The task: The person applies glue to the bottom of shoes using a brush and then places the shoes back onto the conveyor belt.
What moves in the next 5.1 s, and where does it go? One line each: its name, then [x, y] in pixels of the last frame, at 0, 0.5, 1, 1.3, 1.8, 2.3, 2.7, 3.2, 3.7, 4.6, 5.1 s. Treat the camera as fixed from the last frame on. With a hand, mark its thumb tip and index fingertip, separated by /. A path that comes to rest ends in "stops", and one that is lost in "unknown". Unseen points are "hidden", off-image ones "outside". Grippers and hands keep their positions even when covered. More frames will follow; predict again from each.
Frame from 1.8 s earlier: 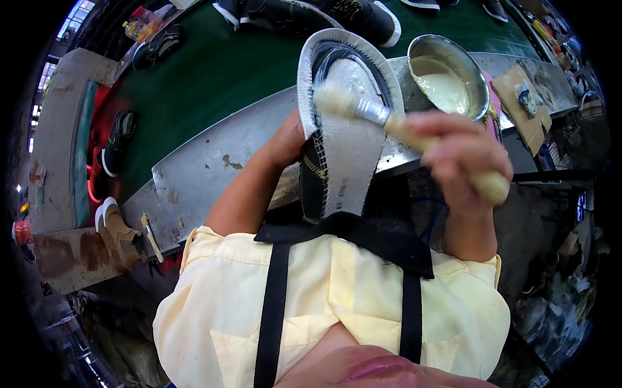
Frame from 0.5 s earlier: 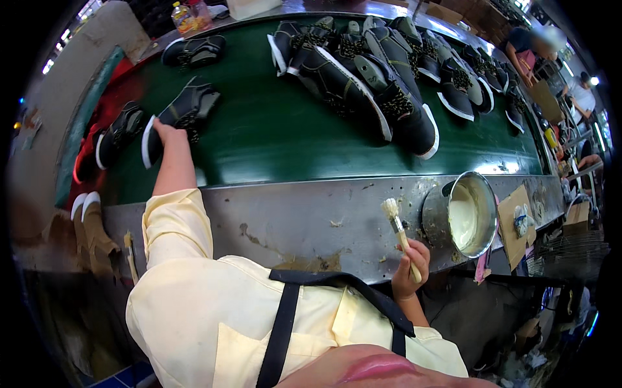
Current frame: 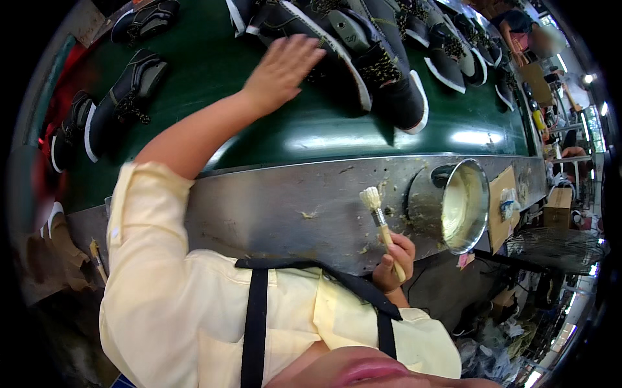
wooden-handled glue brush: [384, 231] [385, 230] [388, 231] [387, 234] [391, 230] [387, 229] [456, 252] [471, 211] [471, 214] [448, 325] [441, 292]
black shoe with white toe edging: [316, 56] [311, 71] [273, 81] [269, 100] [267, 94] [264, 93] [212, 56] [306, 236] [374, 254] [387, 260] [377, 250]
left hand: [295, 83]/[313, 45] [292, 84]/[306, 47] [278, 74]/[286, 56] [282, 116]/[303, 69] [276, 117]/[302, 68] [267, 113]/[293, 68] [185, 40]/[187, 20] [235, 182]/[286, 129] [343, 231]/[360, 176] [352, 256]/[379, 194] [337, 240]/[364, 179]
right hand: [384, 261]/[390, 245] [387, 258]/[390, 243] [390, 258]/[394, 243] [391, 263]/[394, 246] [395, 256]/[396, 241] [390, 253]/[391, 238] [460, 267]/[461, 252] [483, 207]/[475, 203] [491, 206]/[479, 204] [470, 325]/[465, 315] [475, 294]/[460, 289]

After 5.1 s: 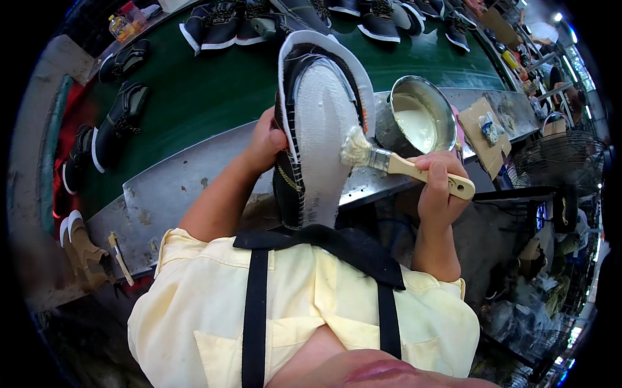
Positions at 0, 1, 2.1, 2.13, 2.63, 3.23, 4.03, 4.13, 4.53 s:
wooden-handled glue brush: [403, 167] [383, 164] [428, 141] [427, 141] [449, 74] [340, 26] [366, 37] [357, 37] [353, 33]
black shoe with white toe edging: [319, 134] [291, 131] [310, 128] [309, 129] [332, 146] [315, 141] [326, 145] stops
left hand: [278, 126]/[311, 105] [253, 128]/[282, 100] [300, 129]/[315, 104] [302, 128]/[315, 105] [337, 141]/[335, 116] [300, 153]/[322, 116] [115, 117]/[124, 128] [115, 115]/[124, 128] [117, 110]/[126, 129]
right hand: [441, 157]/[424, 161] [392, 189]/[390, 185] [439, 165]/[437, 158] [440, 165]/[438, 157] [453, 108]/[458, 84] [354, 43]/[343, 19] [378, 45]/[378, 26] [369, 45]/[372, 24] [359, 42]/[368, 21]

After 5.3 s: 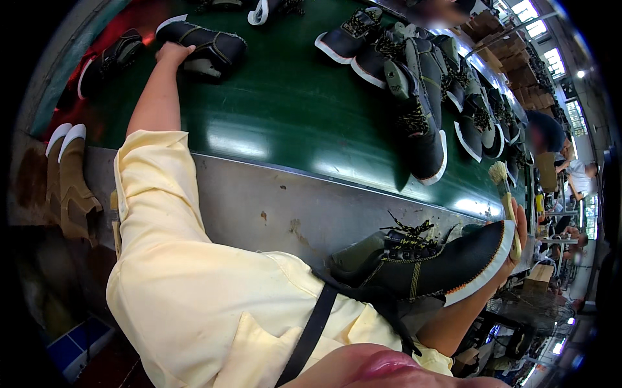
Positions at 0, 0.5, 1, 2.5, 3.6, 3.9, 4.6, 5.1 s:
wooden-handled glue brush: [508, 206] [519, 225] [512, 277] [506, 294] [520, 264] [502, 299] [467, 292] [517, 268]
black shoe with white toe edging: [428, 262] [430, 273] [429, 244] [458, 263] [457, 266] [456, 260] [448, 255] [466, 269]
left hand: [197, 39]/[180, 41] [436, 301]/[453, 244] [424, 256]/[429, 215] [450, 278]/[449, 245] [453, 280]/[454, 246] [449, 272]/[450, 241] [456, 266]/[462, 214] [473, 280]/[479, 225]
right hand: [508, 222]/[521, 206] [515, 237]/[521, 221] [516, 280]/[518, 268] [511, 313]/[509, 302] [522, 278]/[522, 271] [515, 301]/[511, 296] [452, 307]/[459, 309] [507, 279]/[517, 278]

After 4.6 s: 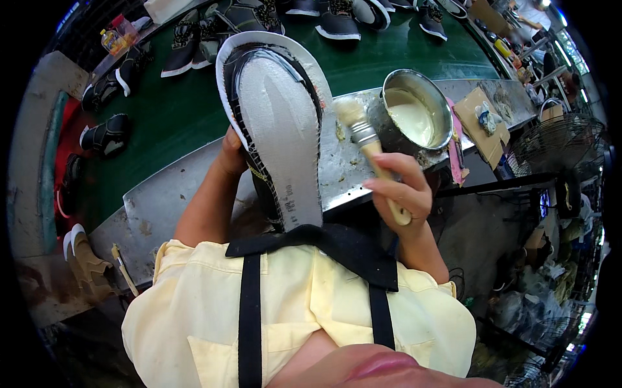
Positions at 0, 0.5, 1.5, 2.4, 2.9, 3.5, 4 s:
wooden-handled glue brush: [374, 157] [346, 70] [404, 101] [447, 136] [433, 133] [422, 113] [455, 93]
black shoe with white toe edging: [277, 131] [304, 128] [311, 127] [309, 125] [298, 121] [286, 119] [301, 118]
left hand: [239, 135]/[293, 87] [259, 132]/[315, 79] [298, 101]/[320, 83] [291, 122]/[305, 97] [268, 132]/[287, 101] [248, 124]/[280, 90] [271, 130]/[299, 86]
right hand: [375, 187]/[370, 183] [358, 94]/[360, 80] [410, 100]/[412, 99] [454, 149]/[458, 136] [430, 129]/[430, 127] [429, 96]/[428, 104] [499, 99]/[475, 91]

